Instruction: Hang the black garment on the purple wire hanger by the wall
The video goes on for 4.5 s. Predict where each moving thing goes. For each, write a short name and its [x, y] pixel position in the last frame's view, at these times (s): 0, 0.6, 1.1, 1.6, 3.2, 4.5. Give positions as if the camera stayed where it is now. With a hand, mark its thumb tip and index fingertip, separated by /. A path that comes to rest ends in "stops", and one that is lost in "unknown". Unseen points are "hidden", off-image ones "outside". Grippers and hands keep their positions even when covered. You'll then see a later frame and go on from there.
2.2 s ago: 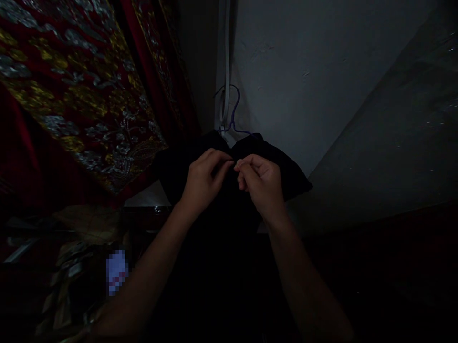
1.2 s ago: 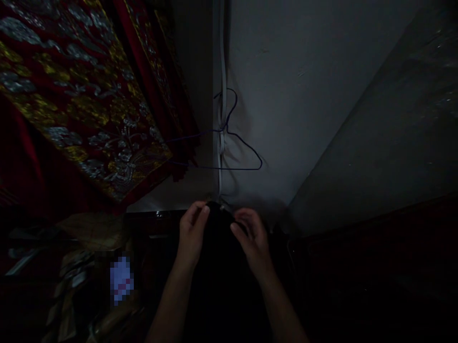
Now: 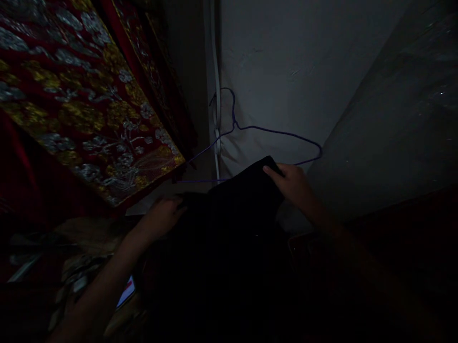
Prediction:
black garment: [222, 252] [232, 243] [234, 236] [234, 232] [226, 217] [208, 215]
purple wire hanger: [240, 150] [235, 149] [226, 149] [230, 145] [223, 133] [209, 150]
left hand: [188, 207]/[186, 210] [185, 162]/[195, 154] [194, 151]/[195, 150] [188, 149]/[186, 150] [204, 210]/[211, 187] [225, 242]/[224, 239]
right hand: [264, 167]/[274, 180] [285, 177]/[283, 159] unknown

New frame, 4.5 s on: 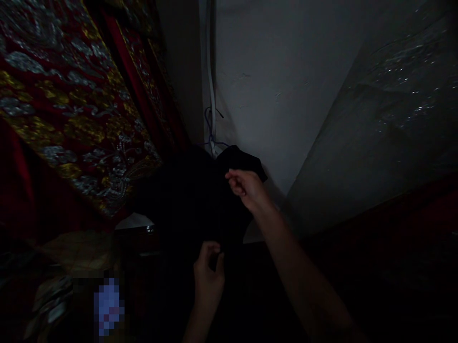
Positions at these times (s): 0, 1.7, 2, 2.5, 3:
black garment: [204, 224] hidden [221, 280] [228, 262] [211, 260]
purple wire hanger: [216, 148] [216, 148] [216, 148] [216, 148] [222, 160]
right hand: [229, 171]/[228, 179] [226, 224]/[226, 237] [220, 237]/[218, 228] [245, 183]/[235, 172] [237, 178]/[239, 184]

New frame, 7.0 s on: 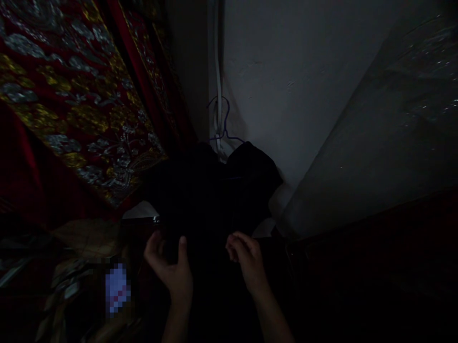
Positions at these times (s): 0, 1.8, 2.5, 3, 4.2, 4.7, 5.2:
black garment: [211, 224] [218, 237] [234, 270] [213, 256] [232, 237] [235, 232] [251, 232]
purple wire hanger: [225, 145] [225, 145] [225, 145] [233, 156] [225, 146] [226, 138] [230, 138]
left hand: [189, 238]/[167, 232] [183, 199]/[182, 206] [232, 228]/[237, 235] [184, 234]/[184, 234] [188, 153]/[189, 146] [176, 157]/[180, 155] [197, 155]/[191, 133]
right hand: [230, 234]/[228, 248] [240, 216]/[237, 228] [251, 201]/[252, 207] [247, 171]/[254, 182] unknown

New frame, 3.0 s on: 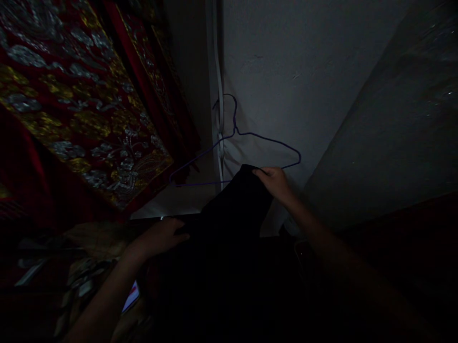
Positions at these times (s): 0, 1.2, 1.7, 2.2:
black garment: [218, 257] [237, 238] [240, 233] [257, 233]
purple wire hanger: [236, 155] [227, 145] [229, 136] [232, 137]
left hand: [189, 234]/[189, 235] [190, 154]/[191, 146] [178, 158]/[182, 155] [200, 155]/[192, 133]

